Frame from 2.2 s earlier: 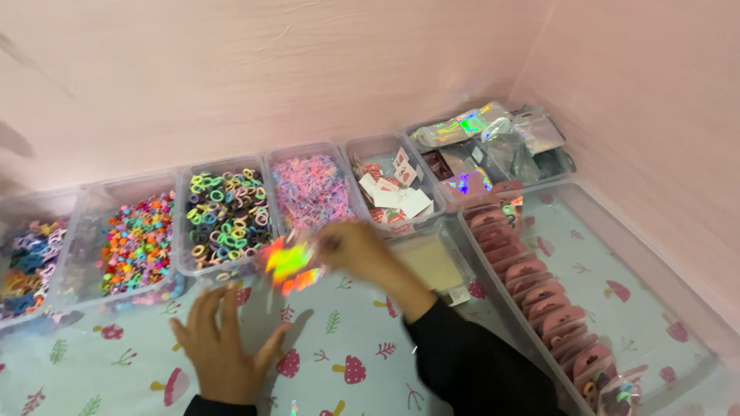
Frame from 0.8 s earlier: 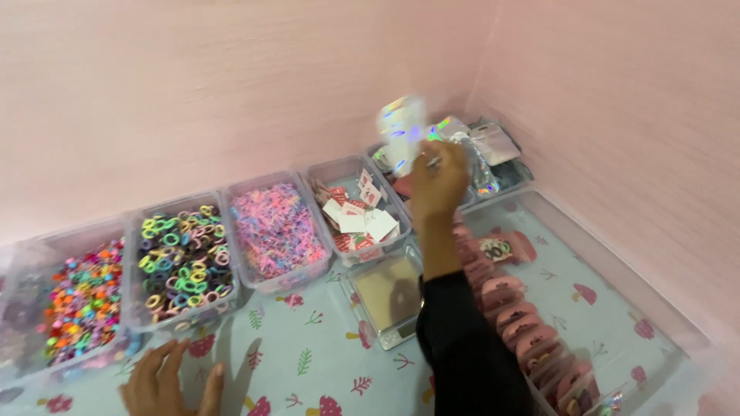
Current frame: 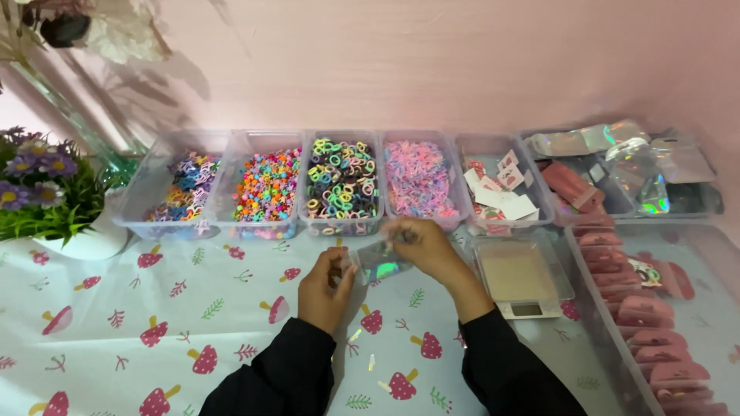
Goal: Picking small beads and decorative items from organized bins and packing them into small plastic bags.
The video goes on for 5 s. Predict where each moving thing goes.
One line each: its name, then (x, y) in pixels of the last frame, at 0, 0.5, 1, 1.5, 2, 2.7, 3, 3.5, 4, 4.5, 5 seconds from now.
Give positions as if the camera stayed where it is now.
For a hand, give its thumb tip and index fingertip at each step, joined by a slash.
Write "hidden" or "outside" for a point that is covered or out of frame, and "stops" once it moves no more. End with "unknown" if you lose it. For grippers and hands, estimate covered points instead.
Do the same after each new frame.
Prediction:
small clear-front holographic pouch: (379, 260) (343, 240) (367, 271) (354, 263) (344, 263) (338, 269) (353, 263) stops
small red and white card: hidden hidden hidden hidden hidden hidden (463, 156) (358, 251) (347, 262) (346, 268) (345, 270)
left hand: (355, 268)/(345, 255) (352, 268)/(322, 244) (364, 295)/(358, 247) (359, 285)/(339, 242) (354, 277)/(335, 242) (353, 280)/(332, 242) (360, 275)/(341, 240) stops
right hand: (389, 247)/(378, 234) (365, 250)/(362, 229) (357, 260)/(354, 246) (383, 238)/(376, 228) (486, 187)/(492, 178) (495, 166)/(487, 168) (466, 156)/(468, 154) (366, 253)/(367, 248) (366, 253)/(360, 249) (357, 266)/(355, 271) (361, 261)/(356, 259)

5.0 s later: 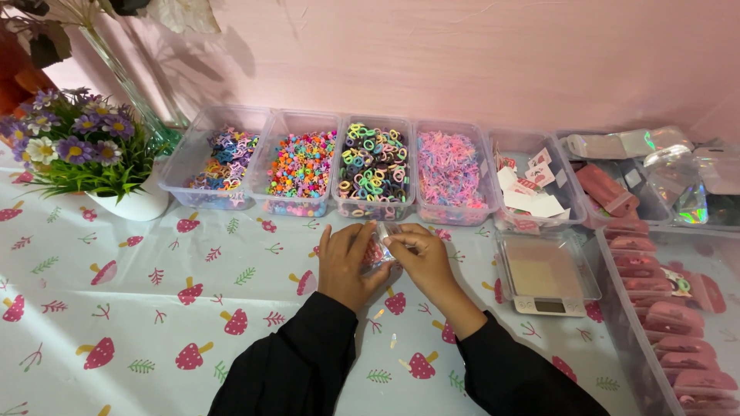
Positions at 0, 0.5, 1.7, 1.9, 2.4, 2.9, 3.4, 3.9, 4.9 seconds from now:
small clear-front holographic pouch: (379, 246) (361, 250) (275, 262) (277, 262) (268, 252) (235, 237) (236, 236) (235, 236) (249, 241)
small red and white card: (375, 251) (357, 253) (271, 270) (273, 271) (261, 264) (222, 251) (225, 249) (223, 249) (241, 251)
handful of small colorful beads: hidden hidden hidden hidden hidden hidden hidden (301, 167) (277, 221)
left hand: (391, 262)/(374, 224) (371, 265)/(359, 228) (282, 268)/(279, 244) (290, 270)/(280, 243) (270, 264)/(263, 241) (234, 252)/(219, 228) (239, 254)/(222, 221) (239, 254)/(220, 222) (256, 249)/(243, 224)
right hand: (391, 244)/(386, 242) (367, 253)/(362, 253) (276, 261)/(274, 267) (277, 260)/(277, 267) (283, 248)/(282, 245) (305, 175)/(301, 164) (293, 176)/(288, 177) (285, 150)/(284, 148) (254, 221)/(255, 227)

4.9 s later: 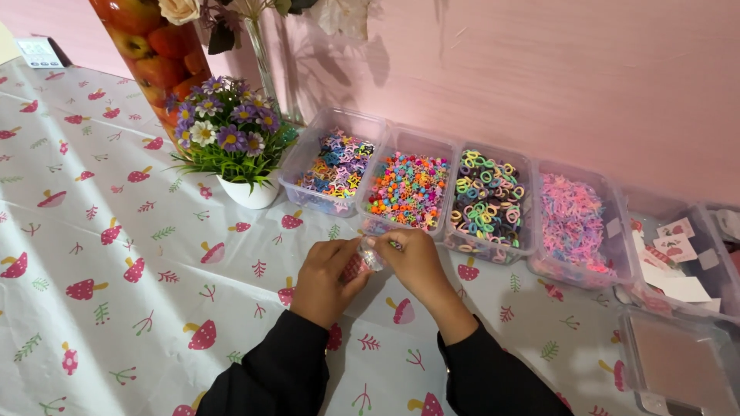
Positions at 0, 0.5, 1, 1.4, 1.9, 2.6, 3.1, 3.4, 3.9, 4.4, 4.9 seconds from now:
small clear-front holographic pouch: (363, 259) (369, 248) (373, 251) (375, 252) (380, 258) (380, 257) (351, 243) (338, 237) (376, 257) (372, 250) (370, 252)
small red and white card: (354, 267) (360, 260) (364, 262) (367, 263) (371, 270) (370, 270) hidden hidden hidden hidden hidden
handful of small colorful beads: (394, 244) (419, 225) (418, 237) (414, 232) (408, 238) (400, 238) (423, 243) (416, 241) (413, 238) (418, 243) (421, 242)
left hand: (368, 269)/(360, 239) (372, 264)/(353, 229) (377, 265)/(360, 231) (379, 268)/(361, 233) (386, 275)/(371, 238) (384, 272)/(369, 236) (355, 255)/(340, 225) (347, 254)/(329, 229) (382, 270)/(364, 236) (376, 265)/(357, 231) (374, 265)/(359, 234)
right hand: (372, 239)/(370, 245) (396, 230)/(390, 218) (406, 213)/(397, 214) (395, 218)/(395, 225) (387, 226)/(391, 235) (390, 216)/(384, 231) (412, 223)/(396, 215) (404, 211)/(391, 227) (378, 224)/(375, 224) (404, 217)/(396, 220) (411, 231)/(400, 213)

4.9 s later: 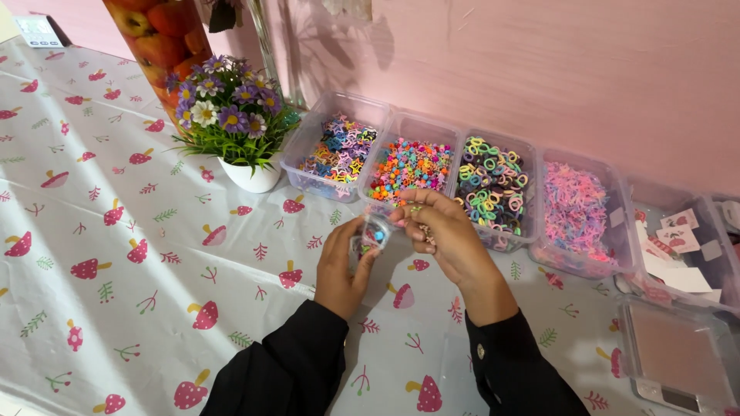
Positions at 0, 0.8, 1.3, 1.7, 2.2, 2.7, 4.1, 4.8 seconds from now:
small clear-front holographic pouch: (371, 237) (368, 235) (368, 236) (375, 239) (378, 242) (373, 239) (400, 259) (545, 296)
handful of small colorful beads: (422, 228) (419, 220) (426, 227) (408, 217) (390, 231) (384, 230) (399, 263) (543, 302)
left hand: (375, 250)/(361, 219) (374, 249)/(351, 217) (376, 250)/(352, 218) (381, 253)/(360, 219) (384, 256)/(369, 222) (380, 254)/(360, 221) (420, 276)/(386, 225) (537, 313)/(525, 274)
right hand: (413, 216)/(402, 198) (386, 215)/(384, 213) (422, 216)/(414, 190) (406, 207)/(400, 194) (402, 199)/(392, 202) (396, 219)/(387, 203) (414, 262)/(405, 232) (594, 292)/(587, 285)

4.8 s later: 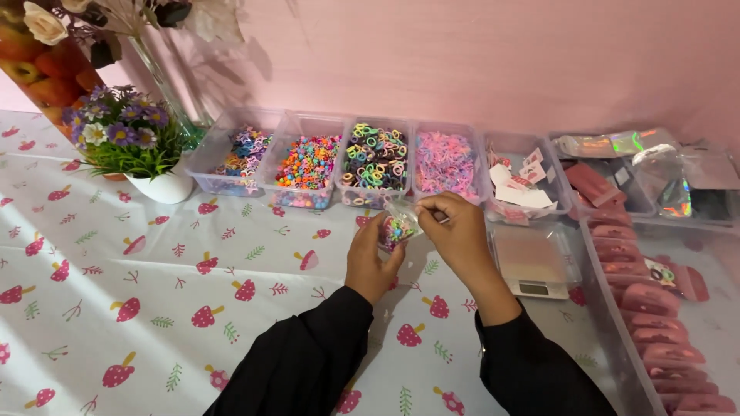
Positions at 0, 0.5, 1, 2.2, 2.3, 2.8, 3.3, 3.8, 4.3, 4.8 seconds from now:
small clear-front holographic pouch: (398, 225) (399, 235) (392, 243) (403, 254) (396, 259) (392, 257) (384, 261) stops
handful of small colorful beads: (398, 230) (399, 238) (389, 247) (408, 260) (396, 266) (392, 263) (386, 270) stops
left hand: (403, 243)/(388, 215) (407, 252)/(395, 232) (393, 254)/(389, 238) (387, 258)/(399, 249) (380, 254)/(394, 246) (374, 251)/(390, 241) (382, 251)/(382, 249) (381, 252)/(382, 249) (383, 252)/(382, 250) (375, 244)/(381, 243)
right hand: (422, 210)/(416, 206) (421, 223)/(415, 213) (393, 247)/(394, 236) (412, 243)/(405, 234) (408, 246)/(400, 239) (405, 244)/(399, 237) (392, 255)/(388, 250) (389, 255)/(385, 249) (390, 256)/(386, 252) (392, 252)/(390, 246)

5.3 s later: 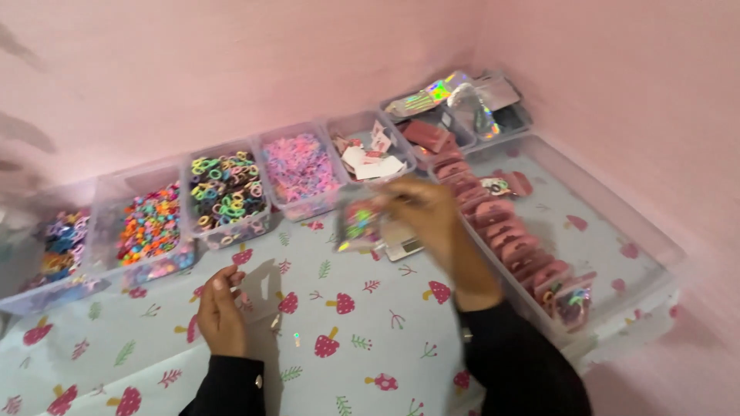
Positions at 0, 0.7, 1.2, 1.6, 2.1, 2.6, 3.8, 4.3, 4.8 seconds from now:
small clear-front holographic pouch: (360, 223) (571, 204) (523, 187) (487, 155) (477, 167) (478, 168) (479, 174) (479, 174) hidden
flat silver holographic pouch: (496, 91) (496, 91) (496, 91) (496, 91) (496, 91) (496, 91) (496, 91) (496, 86) (422, 131)
handful of small colorful beads: (360, 223) (572, 208) (522, 192) (485, 160) (478, 175) (479, 175) (478, 179) (478, 179) hidden
pink packet of hair ties: (504, 185) (504, 185) (504, 185) (489, 169) (472, 151) (470, 150) (467, 157) (467, 157) hidden
left hand: (216, 282)/(234, 270) (225, 285)/(241, 279) (238, 317)/(229, 297) (232, 323)/(223, 304) (205, 290)/(229, 299) (204, 290)/(230, 299) unknown
right hand: (377, 203)/(374, 191) (584, 192)/(586, 190) (526, 180)/(535, 178) (497, 145)/(490, 140) (479, 165)/(492, 147) (490, 160)/(488, 145) (517, 123)/(515, 105) (508, 99)/(510, 93) (434, 110)/(429, 108)

